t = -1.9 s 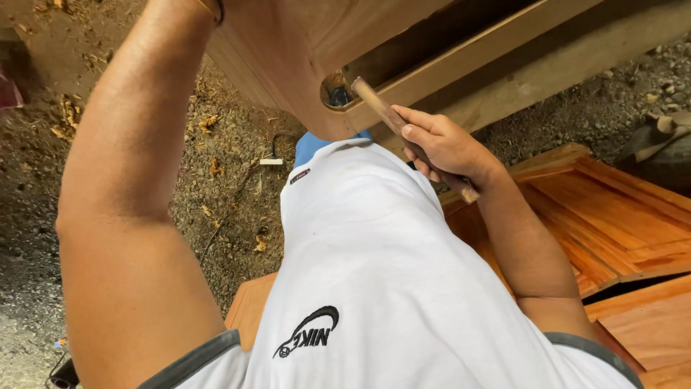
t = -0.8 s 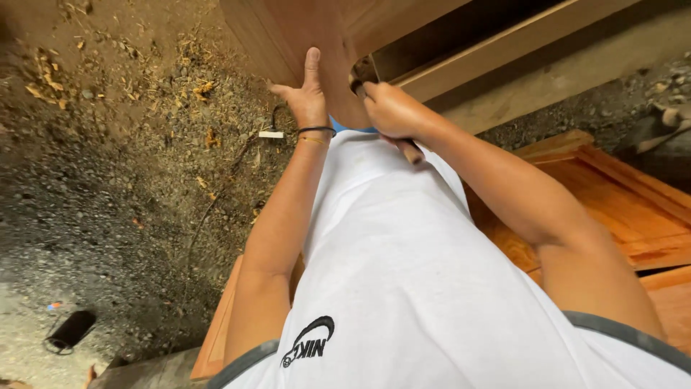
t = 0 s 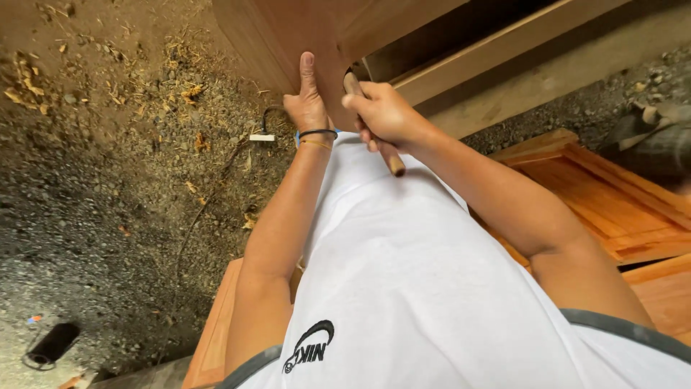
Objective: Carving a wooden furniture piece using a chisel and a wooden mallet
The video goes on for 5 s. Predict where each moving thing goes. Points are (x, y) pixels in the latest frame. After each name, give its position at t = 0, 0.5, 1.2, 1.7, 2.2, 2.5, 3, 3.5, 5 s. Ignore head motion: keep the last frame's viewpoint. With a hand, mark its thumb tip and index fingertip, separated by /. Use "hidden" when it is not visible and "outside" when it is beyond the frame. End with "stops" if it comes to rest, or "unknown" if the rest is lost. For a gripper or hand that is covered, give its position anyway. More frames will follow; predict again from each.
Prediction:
brown sandpaper-wrapped stick: (374, 123) (383, 114) (380, 114) (374, 120) (373, 101) (378, 98) (375, 109) (387, 109) (388, 139)
right hand: (353, 100)/(359, 104) (361, 101)/(367, 100) (356, 99)/(361, 97) (358, 112)/(358, 110) (349, 90)/(356, 91) (353, 91)/(356, 92) (355, 102)/(358, 103) (362, 106)/(364, 111) (367, 132)/(368, 137)

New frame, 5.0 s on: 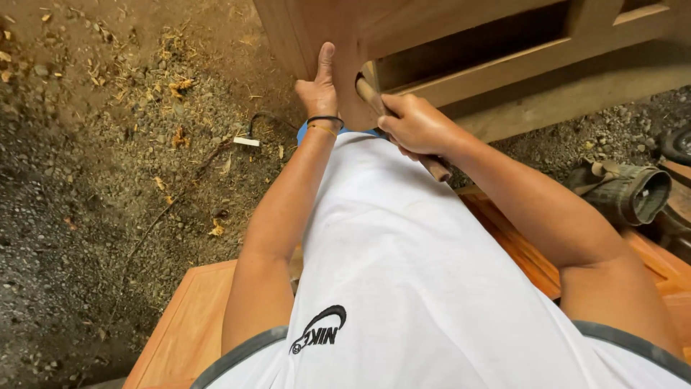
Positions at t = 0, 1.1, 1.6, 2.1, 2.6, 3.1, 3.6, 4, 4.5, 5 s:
brown sandpaper-wrapped stick: (402, 129) (400, 118) (393, 116) (400, 123) (520, 105) (530, 110) (464, 135) (403, 128) (392, 108) (398, 109)
left hand: (329, 47)/(327, 61) (327, 47)/(315, 54) (327, 48)/(316, 55) (329, 47)/(316, 54) (357, 123)/(358, 110) (395, 131)/(386, 94) (348, 107)/(350, 102) (313, 41)/(286, 25) (306, 6)/outside (305, 5)/outside
right hand: (383, 119)/(384, 124) (389, 115)/(385, 119) (384, 114)/(380, 117) (390, 115)/(391, 120) (506, 105)/(488, 76) (524, 101)/(509, 76) (458, 124)/(447, 113) (394, 104)/(391, 114) (375, 94)/(382, 100) (372, 93)/(382, 96)

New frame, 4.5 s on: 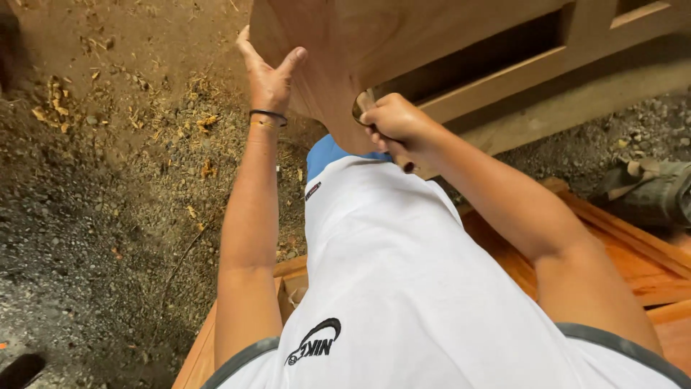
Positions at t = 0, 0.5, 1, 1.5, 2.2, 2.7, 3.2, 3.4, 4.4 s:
brown sandpaper-wrapped stick: (387, 133) (392, 134) (383, 131) (385, 130) (378, 149) (375, 147) (386, 145) (394, 147) (433, 137)
left hand: (302, 49)/(253, 25) (300, 49)/(251, 23) (300, 49)/(250, 22) (303, 51)/(251, 25) (302, 51)/(248, 23) (302, 52)/(249, 26) (305, 47)/(242, 25) (303, 49)/(251, 26) (372, 136)/(373, 124)
right hand: (369, 121)/(376, 126) (367, 121)/(376, 123) (364, 114)/(370, 119) (364, 119)/(372, 124) (360, 137)/(365, 144) (361, 139)/(363, 144) (369, 136)/(372, 137) (373, 141)/(377, 137) (410, 136)/(416, 122)

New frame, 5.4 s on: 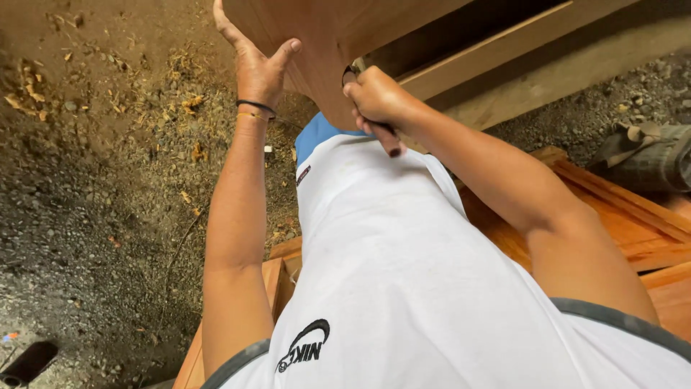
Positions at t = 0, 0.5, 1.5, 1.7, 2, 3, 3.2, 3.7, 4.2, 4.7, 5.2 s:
brown sandpaper-wrapped stick: (373, 112) (384, 103) (372, 120) (369, 118) (366, 117) (400, 120) (388, 120) (486, 104) (495, 113) (386, 136) (374, 112)
left hand: (300, 37)/(214, 2) (298, 43)/(217, 1) (297, 42)/(216, 2) (302, 40)/(217, 7) (301, 38)/(218, 13) (303, 41)/(224, 12) (303, 39)/(224, 12) (361, 105)/(362, 96) (350, 105)/(350, 87) (304, 65)/(249, 13) (296, 32)/(222, 1)
right hand: (352, 88)/(361, 107) (356, 79)/(365, 95) (354, 95)/(358, 112) (348, 92)/(354, 114) (347, 97)/(355, 115) (372, 113)/(355, 100) (376, 110)/(360, 102) (470, 100)/(468, 111) (478, 109)/(473, 117) (371, 104)/(369, 116) (355, 81)/(361, 91)

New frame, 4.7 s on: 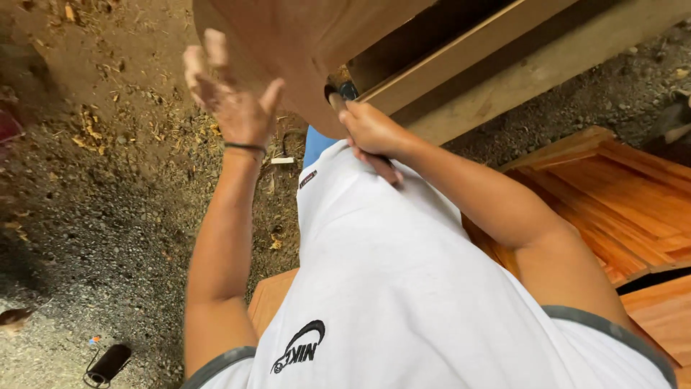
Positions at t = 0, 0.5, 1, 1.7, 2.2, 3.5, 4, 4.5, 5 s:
brown sandpaper-wrapped stick: (365, 139) (351, 118) (352, 106) (359, 109) (345, 107) (358, 115) (352, 122) stops
left hand: (284, 81)/(219, 43) (268, 51)/(199, 35) (267, 52)/(199, 33) (266, 54)/(198, 35) (270, 53)/(198, 27) (265, 53)/(197, 34) (265, 53)/(197, 37) (266, 55)/(195, 38) (270, 54)/(201, 44)
right hand: (345, 110)/(345, 122) (329, 89)/(336, 99) (331, 79)/(331, 93) (343, 80)/(343, 89) (335, 76)/(333, 83) (339, 84)/(337, 87) (334, 90)/(329, 104) (326, 98)/(324, 110) (323, 107)/(331, 124)

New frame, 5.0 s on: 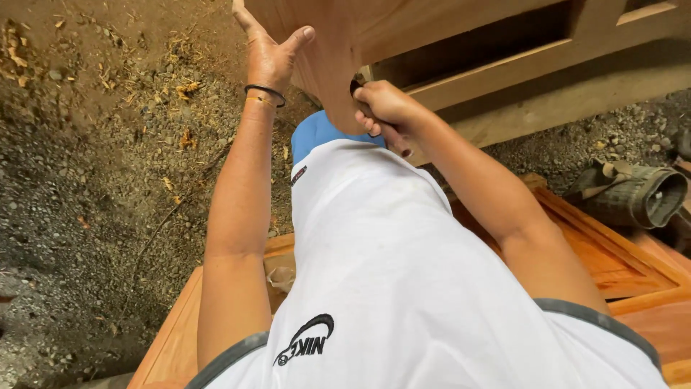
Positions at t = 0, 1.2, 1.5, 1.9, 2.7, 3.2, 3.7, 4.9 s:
brown sandpaper-wrapped stick: (381, 121) (446, 110) (424, 133) (403, 129) (395, 137) (381, 111) (397, 105) (393, 91)
left hand: (311, 28)/outside (356, 105)/(369, 83) (357, 112)/(362, 101) (334, 101)/(270, 47) (331, 103)/(277, 52) stops
right hand: (359, 96)/(363, 115) (425, 105)/(421, 88) (397, 120)/(401, 116) (383, 129)/(384, 127) (351, 128)/(365, 127) (361, 93)/(366, 102) (371, 83)/(375, 95) (371, 71)/(372, 81)

